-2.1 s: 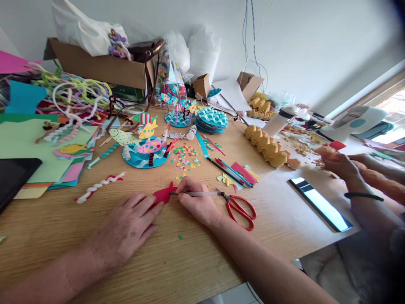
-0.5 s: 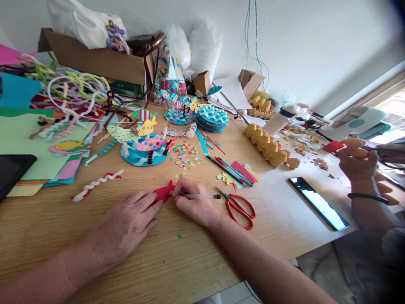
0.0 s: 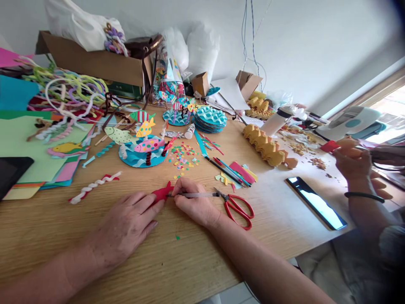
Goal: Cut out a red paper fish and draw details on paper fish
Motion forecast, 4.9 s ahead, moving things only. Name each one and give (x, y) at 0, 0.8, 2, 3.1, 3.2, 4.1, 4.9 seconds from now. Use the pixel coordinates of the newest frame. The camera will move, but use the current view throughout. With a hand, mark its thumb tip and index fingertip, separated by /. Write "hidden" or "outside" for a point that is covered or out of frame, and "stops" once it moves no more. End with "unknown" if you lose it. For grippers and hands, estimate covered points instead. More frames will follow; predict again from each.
right hand: (178, 199)/(175, 198) (177, 200)/(175, 199) (177, 199)/(175, 198) (177, 198)/(176, 197) (177, 198)/(176, 197) (172, 198)/(171, 197) (169, 198)/(166, 197)

